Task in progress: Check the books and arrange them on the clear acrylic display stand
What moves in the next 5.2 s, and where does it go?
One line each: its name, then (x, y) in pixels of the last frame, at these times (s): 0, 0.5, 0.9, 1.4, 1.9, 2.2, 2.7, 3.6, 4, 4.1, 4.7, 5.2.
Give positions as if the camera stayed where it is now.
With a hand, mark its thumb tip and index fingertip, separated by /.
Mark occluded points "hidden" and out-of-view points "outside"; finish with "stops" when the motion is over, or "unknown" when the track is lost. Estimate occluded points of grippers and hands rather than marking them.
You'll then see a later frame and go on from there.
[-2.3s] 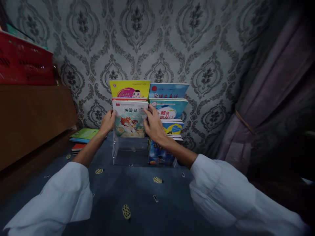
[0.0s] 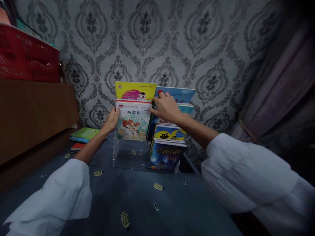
green paperback with guitar boy cover: (86, 133) (86, 133) (86, 133) (87, 134) (87, 134) (87, 137) (86, 140) (85, 178) (97, 199) (103, 203) (145, 217) (145, 215)
left hand: (119, 108)/(120, 111) (120, 107)/(121, 109) (120, 105)/(121, 109) (101, 132)/(98, 132) (92, 139)/(90, 142) (93, 146)/(89, 140) (86, 149)/(89, 144) (75, 199)/(88, 186) (84, 234)/(105, 213) outside/(111, 223) (122, 235)/(144, 235) (120, 184)/(119, 172)
right hand: (149, 108)/(151, 103) (152, 108)/(150, 106) (152, 108)/(150, 102) (149, 126)/(143, 120) (141, 185)/(135, 184) (139, 198)/(133, 197) (139, 198)/(132, 196) (136, 199)/(130, 199) (136, 201)/(130, 199) (137, 200)/(132, 198) (133, 203)/(126, 194) (150, 186)/(148, 174)

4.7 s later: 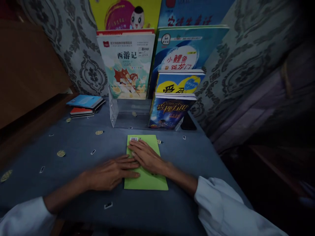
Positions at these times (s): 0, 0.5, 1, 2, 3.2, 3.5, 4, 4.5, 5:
green paperback with guitar boy cover: (144, 161) (145, 160) (146, 157) (142, 150) stops
left hand: (123, 173)/(141, 173) (121, 140)/(120, 131) (145, 184)/(155, 163) (150, 135)/(153, 131) (155, 175)/(169, 174) (141, 147)/(147, 143) (132, 135)/(134, 131) (132, 135)/(133, 130) (132, 164)/(139, 151)
right hand: (132, 153)/(126, 147) (150, 141)/(149, 132) (155, 140)/(153, 132) (155, 142)/(151, 137) (157, 139)/(152, 135) (155, 141)/(151, 135) (153, 145)/(149, 138) (150, 159)/(148, 146) (150, 159)/(147, 146)

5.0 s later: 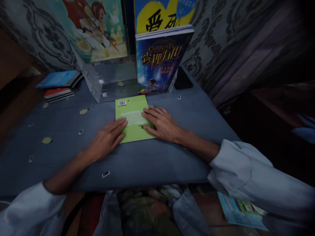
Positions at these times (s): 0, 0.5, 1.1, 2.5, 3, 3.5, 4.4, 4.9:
green paperback with guitar boy cover: (134, 118) (134, 118) (134, 118) (134, 118) (134, 118) (133, 119) (130, 129) (131, 151)
left hand: (125, 135)/(129, 122) (130, 151)/(142, 140) (150, 141)/(158, 134) (126, 110)/(126, 102) (126, 110)/(129, 102) (126, 110)/(129, 103) (131, 131)/(132, 117) (135, 160)/(132, 133)
right hand: (143, 126)/(139, 115) (148, 119)/(140, 114) (149, 119)/(141, 115) (144, 107)/(138, 100) (143, 109)/(137, 103) (141, 125)/(133, 119) (135, 154)/(131, 135) (138, 171)/(134, 151)

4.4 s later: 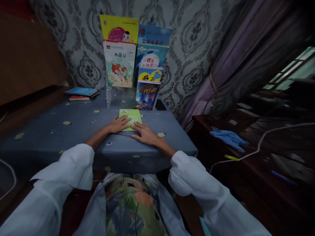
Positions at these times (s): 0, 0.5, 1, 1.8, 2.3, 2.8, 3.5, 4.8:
green paperback with guitar boy cover: (130, 119) (130, 127) (130, 137) (128, 146) (131, 127) (130, 125) (132, 128) (135, 119)
left hand: (129, 125)/(130, 118) (131, 138)/(129, 126) (127, 154)/(130, 136) (118, 151)/(123, 143) (124, 124)/(123, 117) (122, 126)/(123, 123) (124, 128)/(123, 121) (142, 133)/(149, 131)
right hand: (131, 136)/(129, 126) (131, 144)/(130, 134) (135, 153)/(130, 142) (142, 144)/(140, 143) (141, 125)/(141, 126) unknown

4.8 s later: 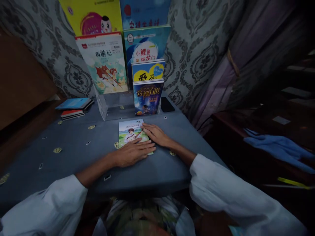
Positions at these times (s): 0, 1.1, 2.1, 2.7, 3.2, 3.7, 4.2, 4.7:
green paperback with guitar boy cover: (134, 137) (134, 130) (134, 130) (134, 131) (128, 135) (123, 136) (126, 132) (127, 135)
left hand: (147, 156)/(155, 150) (124, 124)/(127, 119) (128, 134)/(129, 123) (130, 137)/(132, 126) (129, 131)/(130, 127) (136, 138)/(134, 129) (135, 132)/(135, 132) (130, 132)/(129, 128)
right hand: (143, 130)/(138, 128) (143, 123)/(139, 118) (151, 145)/(143, 141) (145, 131)/(140, 128) (137, 146)/(135, 141) (144, 129)/(143, 137) (155, 116)/(148, 117) (145, 130)/(139, 130)

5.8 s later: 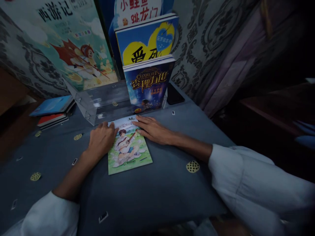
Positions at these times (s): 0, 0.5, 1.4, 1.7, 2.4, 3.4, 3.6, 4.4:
green paperback with guitar boy cover: (127, 144) (127, 141) (127, 144) (129, 148) (124, 142) (57, 61) (71, 69) (88, 81)
left hand: (117, 128)/(112, 128) (147, 167)/(142, 149) (118, 134)/(112, 123) (107, 127)/(107, 128) (92, 121)/(98, 112) (40, 74)/(16, 49) (56, 81)/(41, 63) (66, 82)/(69, 83)
right hand: (137, 131)/(131, 123) (140, 134)/(134, 128) (138, 150)/(134, 134) (135, 154)/(134, 134) (132, 128)/(138, 106) (85, 55)/(61, 9) (92, 64)/(76, 28) (100, 81)/(99, 53)

